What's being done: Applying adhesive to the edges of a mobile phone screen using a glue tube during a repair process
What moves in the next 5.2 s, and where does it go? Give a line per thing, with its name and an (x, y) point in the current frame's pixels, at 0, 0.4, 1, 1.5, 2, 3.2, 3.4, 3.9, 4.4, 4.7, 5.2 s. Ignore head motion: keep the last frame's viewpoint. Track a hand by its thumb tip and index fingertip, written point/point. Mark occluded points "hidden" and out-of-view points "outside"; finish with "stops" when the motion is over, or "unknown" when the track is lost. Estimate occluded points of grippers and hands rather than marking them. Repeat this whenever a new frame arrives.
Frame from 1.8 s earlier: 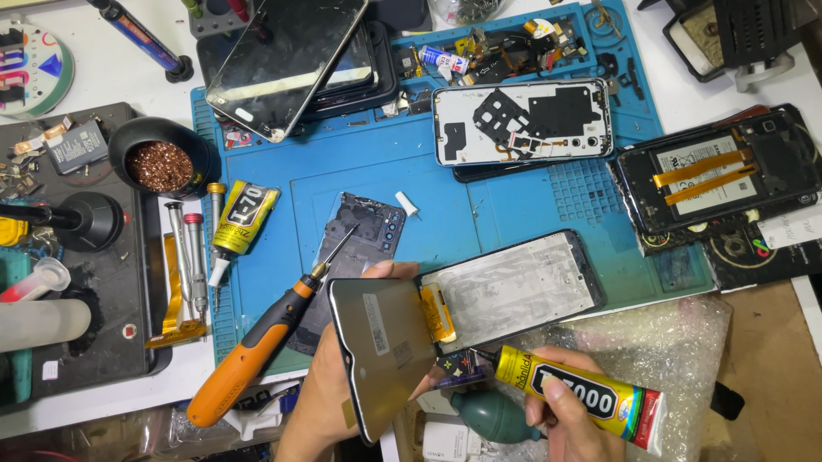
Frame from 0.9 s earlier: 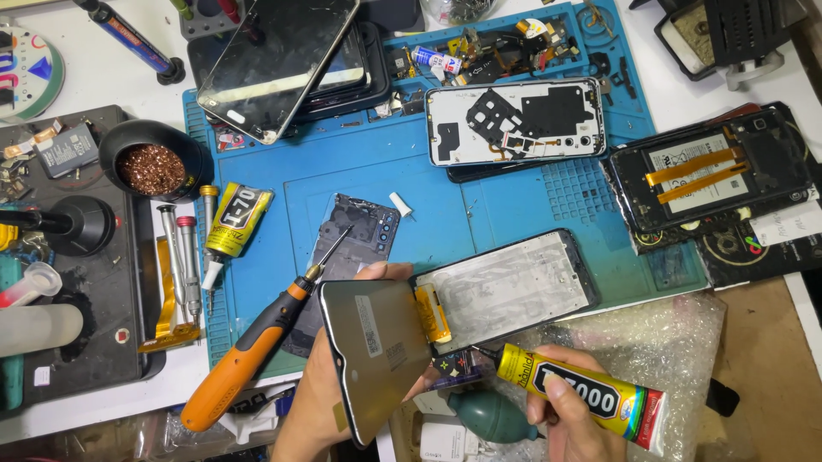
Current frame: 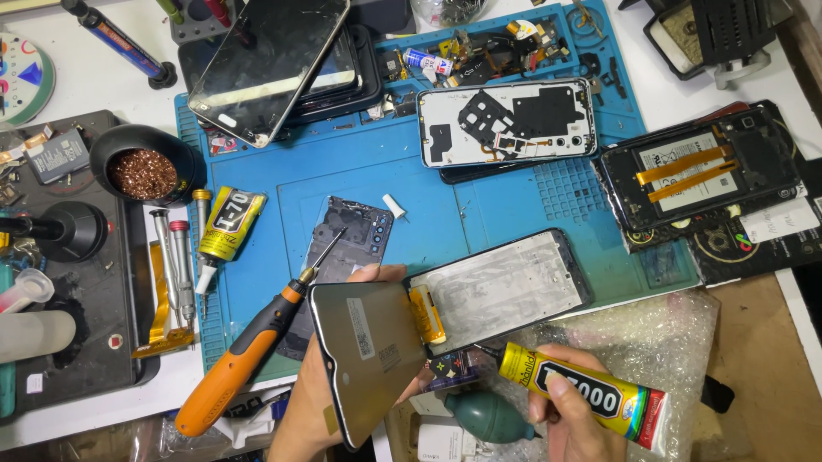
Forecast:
yellow T-7000 glue tube with black nozzle: (581, 389) (582, 390) (586, 390) (592, 391) (595, 388) (605, 391) (606, 392) (608, 390) (613, 390) stops
left hand: (427, 382)/(376, 273) (426, 381)/(377, 272) (396, 338)/(389, 272) (401, 358)/(377, 273) (379, 316)/(384, 270) (392, 336)/(379, 270) (413, 367)/(378, 273) (383, 295)/(395, 264) (358, 282)/(399, 268) (367, 293)/(398, 270) (359, 286)/(398, 270)
right hand: (556, 380)/(544, 349) (558, 381)/(547, 349) (563, 378)/(551, 349) (567, 378)/(556, 348) (570, 375)/(559, 347) (581, 375)/(569, 346) (581, 374)/(571, 346) (583, 373)/(574, 346) (588, 373)/(579, 346) stops

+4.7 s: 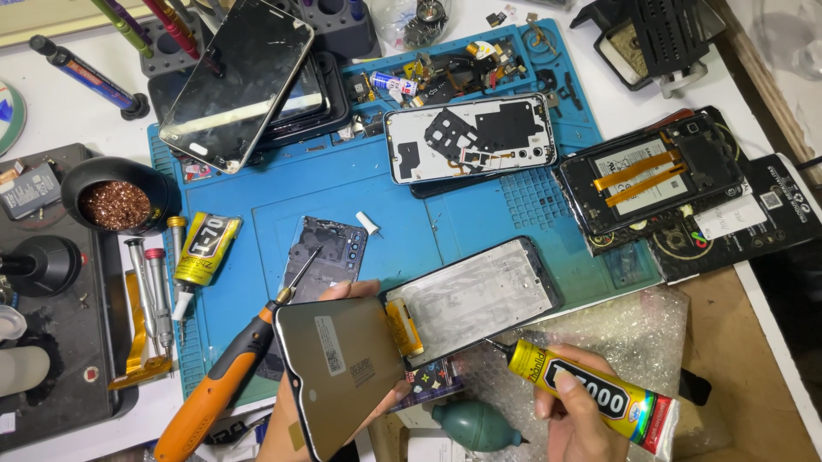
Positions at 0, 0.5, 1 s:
left hand: (343, 311)/(374, 286) (335, 304)/(374, 286) (332, 299)/(375, 285)

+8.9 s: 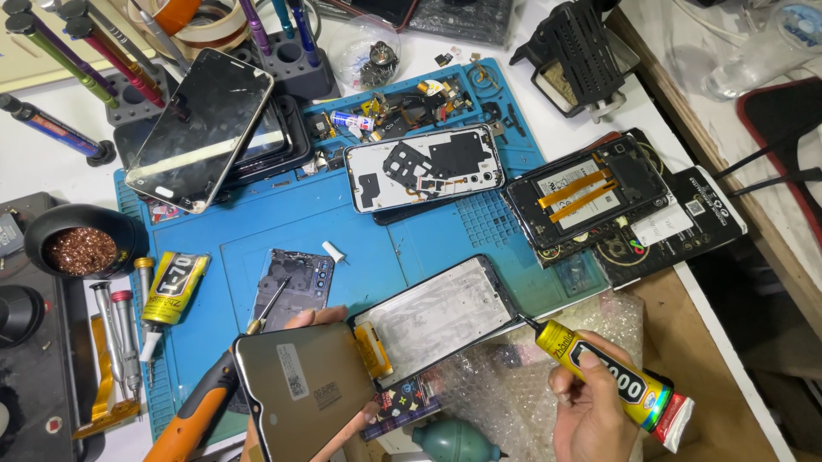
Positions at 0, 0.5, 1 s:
yellow T-7000 glue tube with black nozzle: (609, 376) (605, 374) (637, 365)
right hand: (587, 356)/(588, 334) (585, 354)/(581, 331) (633, 353)/(616, 333)

